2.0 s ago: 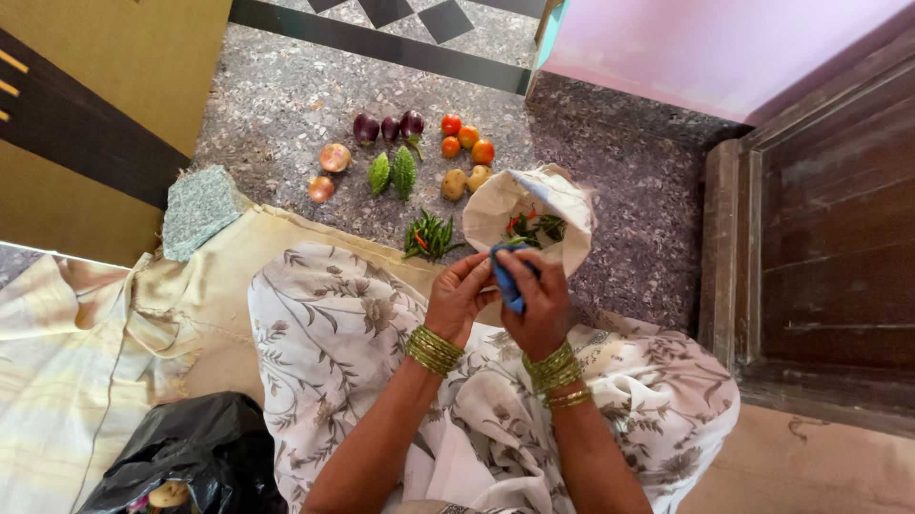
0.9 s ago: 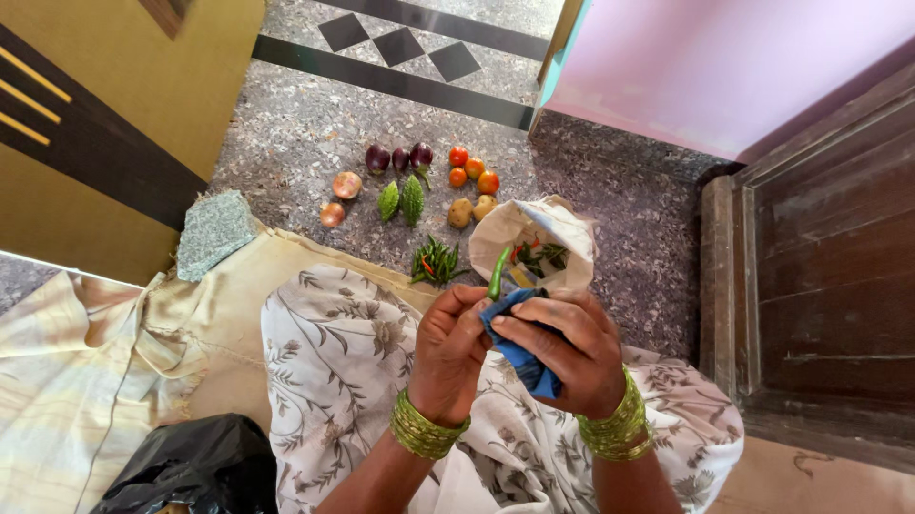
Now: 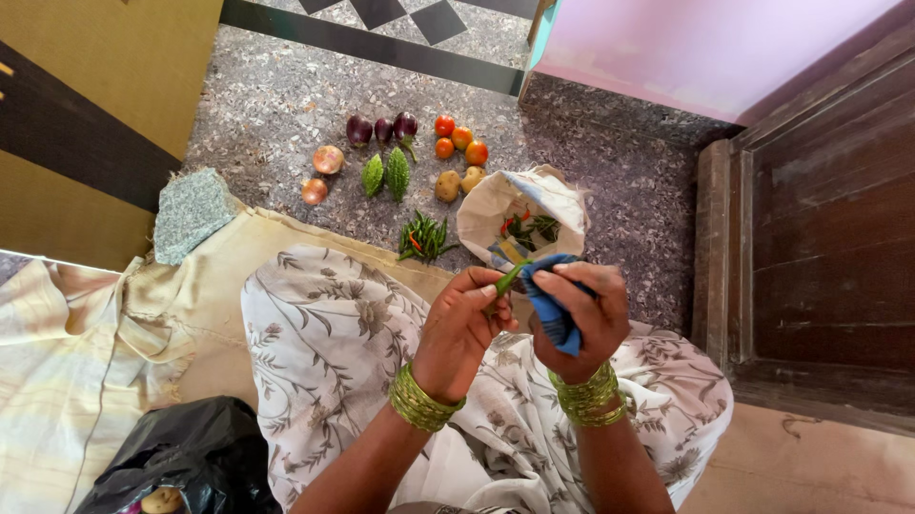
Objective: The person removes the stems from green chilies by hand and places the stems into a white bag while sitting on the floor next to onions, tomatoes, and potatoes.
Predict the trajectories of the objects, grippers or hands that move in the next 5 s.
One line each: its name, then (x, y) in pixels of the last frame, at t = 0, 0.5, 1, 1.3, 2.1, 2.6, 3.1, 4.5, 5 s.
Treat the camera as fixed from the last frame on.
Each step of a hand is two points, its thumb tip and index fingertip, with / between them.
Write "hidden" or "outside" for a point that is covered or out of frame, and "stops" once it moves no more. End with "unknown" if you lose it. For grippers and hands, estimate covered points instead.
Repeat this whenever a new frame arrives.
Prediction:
blue cloth: (552, 301) (567, 293) (510, 308) (531, 294) (516, 311) (515, 310) (522, 316) (532, 294) (535, 295)
green chili: (509, 278) (530, 278) (496, 252) (505, 287) (503, 263) (502, 262) (503, 268) (505, 289) (504, 287)
left hand: (484, 290)/(497, 281) (510, 303)/(523, 284) (474, 283)/(489, 271) (487, 295)/(503, 293) (487, 298)/(481, 291) (486, 304)/(483, 274) (502, 313)/(501, 254) (499, 305)/(516, 263) (493, 301)/(515, 261)
right hand: (540, 289)/(542, 275) (537, 272)/(534, 265) (501, 309)/(495, 287) (522, 288)/(523, 262) (507, 312)/(499, 289) (507, 312)/(500, 289) (512, 314)/(501, 295) (535, 305)/(519, 265) (535, 301)/(523, 262)

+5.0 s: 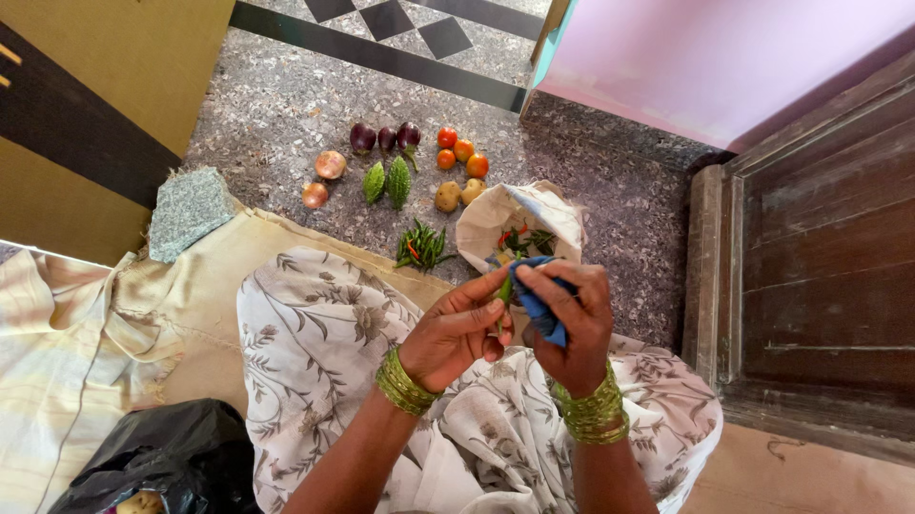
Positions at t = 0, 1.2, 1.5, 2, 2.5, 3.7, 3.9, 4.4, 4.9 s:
blue cloth: (536, 300) (502, 336) (541, 297) (509, 315) (518, 308) (539, 294) (534, 295) (537, 301) (523, 313)
green chili: (505, 291) (500, 264) (502, 286) (514, 266) (505, 260) (513, 303) (506, 301) (505, 319) (507, 268)
left hand: (493, 304)/(516, 266) (486, 289)/(479, 277) (500, 302)/(498, 286) (475, 290)/(482, 279) (482, 297)/(496, 261) (500, 307)/(513, 270) (500, 302)/(515, 275) (499, 310)/(513, 278) (489, 291)/(510, 260)
right hand: (535, 306)/(527, 267) (491, 337)/(505, 319) (536, 297)/(547, 277) (500, 317)/(506, 298) (518, 307)/(525, 295) (544, 306)/(533, 266) (535, 305)/(528, 267) (534, 313)/(527, 282) (525, 323)/(515, 294)

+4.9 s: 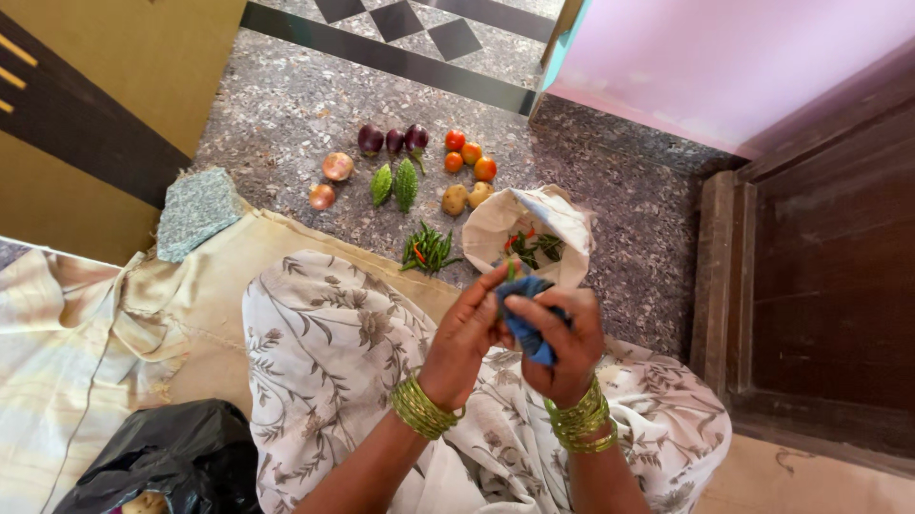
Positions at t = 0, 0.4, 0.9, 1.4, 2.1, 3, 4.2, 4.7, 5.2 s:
blue cloth: (526, 317) (539, 313) (547, 327) (551, 303) (533, 296) (513, 331) (531, 313) (517, 284) (517, 301)
green chili: (510, 271) (479, 274) (472, 271) (520, 296) (515, 310) (482, 260) (530, 291) (511, 272) (493, 259)
left hand: (492, 294)/(513, 263) (479, 284)/(493, 273) (467, 278)/(479, 273) (511, 310)/(519, 295) (509, 304)/(525, 286) (470, 279)/(477, 255) (511, 303)/(513, 293) (487, 288)/(495, 280) (474, 283)/(486, 269)
right hand: (528, 327)/(518, 297) (537, 315)/(532, 292) (530, 323)/(540, 312) (542, 304)/(545, 281) (532, 300)/(530, 275) (499, 323)/(506, 310) (555, 277)/(539, 265) (519, 287)/(522, 249) (517, 300)/(522, 299)

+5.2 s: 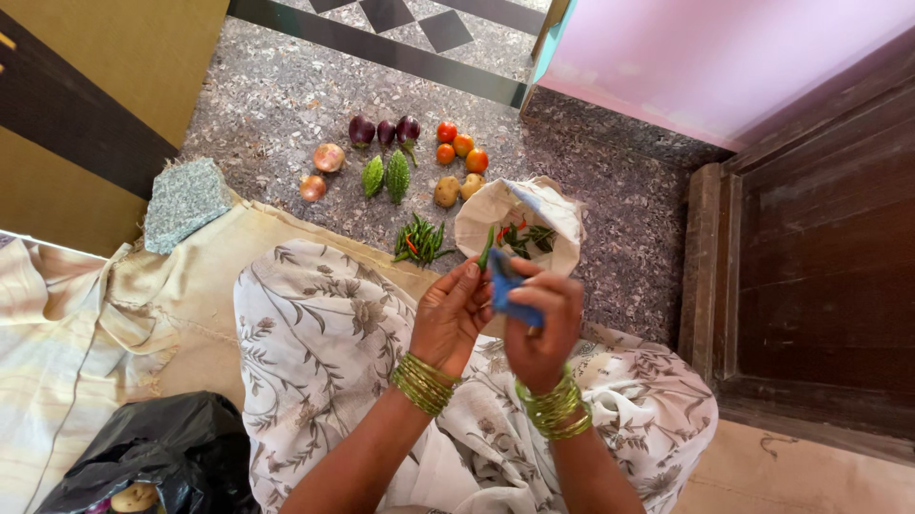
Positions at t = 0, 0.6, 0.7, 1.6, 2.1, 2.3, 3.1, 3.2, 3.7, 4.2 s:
blue cloth: (510, 291) (492, 299) (493, 304) (533, 306) (526, 292) (508, 304) (523, 295) (545, 288) (602, 276) (633, 274)
green chili: (486, 250) (506, 255) (507, 260) (517, 298) (511, 297) (510, 297) (508, 296) (487, 256) hidden hidden
left hand: (467, 274)/(479, 260) (484, 290)/(476, 271) (485, 293)/(479, 274) (505, 302)/(525, 286) (499, 301)/(518, 283) (495, 297)/(512, 280) (506, 298)/(518, 272) (480, 277)/(484, 250) (427, 238)/(420, 232) (523, 229)/(520, 228)
right hand: (510, 290)/(515, 288) (502, 304)/(485, 298) (501, 307)/(489, 303) (537, 305)/(533, 303) (531, 299)/(523, 284) (512, 302)/(505, 298) (526, 292)/(519, 287) (545, 288)/(541, 282) (604, 276)/(600, 270) (631, 273)/(632, 266)

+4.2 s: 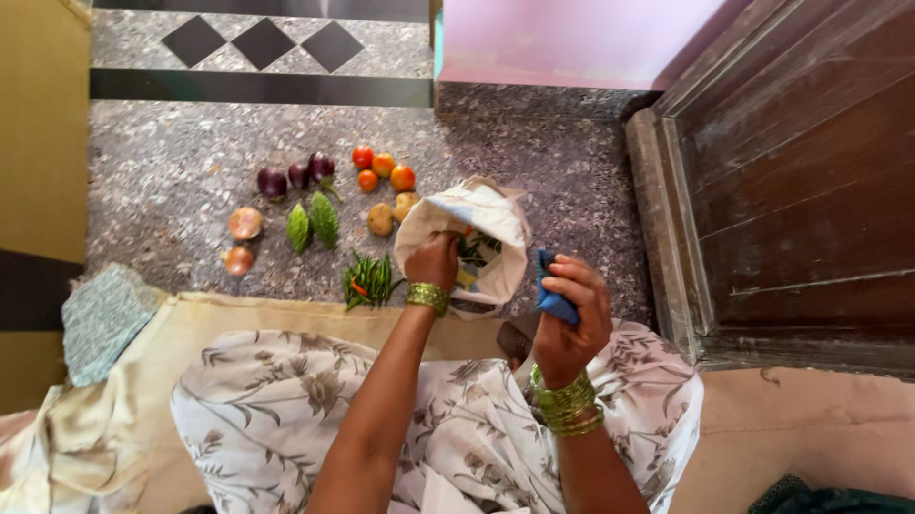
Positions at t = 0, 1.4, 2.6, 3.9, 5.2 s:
blue cloth: (553, 288) (691, 464) (441, 359) (421, 334) (417, 339)
red chili: hidden (383, 304) (397, 296) (408, 301) (412, 299)
left hand: (454, 236)/(452, 235) (367, 311)/(373, 309) (384, 305)/(391, 300) (405, 322)/(413, 317) (408, 320)/(410, 294)
right hand: (552, 286)/(549, 281) (664, 447)/(677, 448) (430, 352)/(431, 347) (424, 344)/(407, 320) (423, 346)/(410, 320)

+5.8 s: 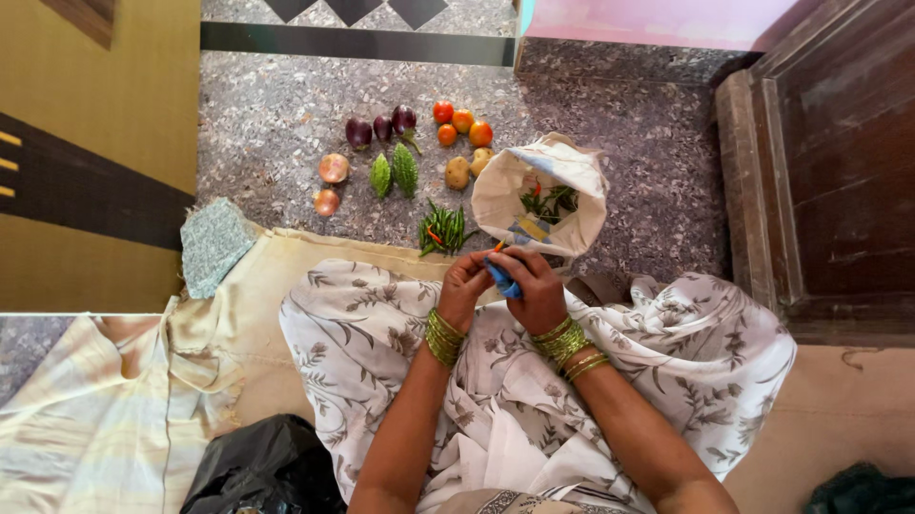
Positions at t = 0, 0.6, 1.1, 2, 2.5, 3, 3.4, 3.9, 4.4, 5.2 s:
blue cloth: (502, 277) (488, 282) (490, 284) (499, 276) (497, 284) (531, 266) (527, 268) (500, 280) (499, 279) (508, 270)
red chili: (497, 248) (491, 251) (494, 251) (488, 261) (498, 255) (503, 263) (507, 270) (498, 252) (489, 254) (500, 277)
left hand: (490, 269)/(493, 255) (485, 269)/(487, 254) (486, 269)/(490, 254) (487, 268)/(487, 258) (484, 271)/(484, 260) (500, 276)/(506, 268) (494, 274)/(501, 269) (484, 272)/(491, 251) (486, 275)/(494, 248) (496, 276)/(507, 265)
right hand: (509, 281)/(494, 253) (498, 291)/(483, 263) (499, 291)/(484, 263) (501, 276)/(490, 251) (501, 285)/(486, 258) (510, 252)/(516, 244) (509, 256)/(515, 248) (499, 284)/(497, 262) (502, 285)/(494, 262) (510, 276)/(502, 247)

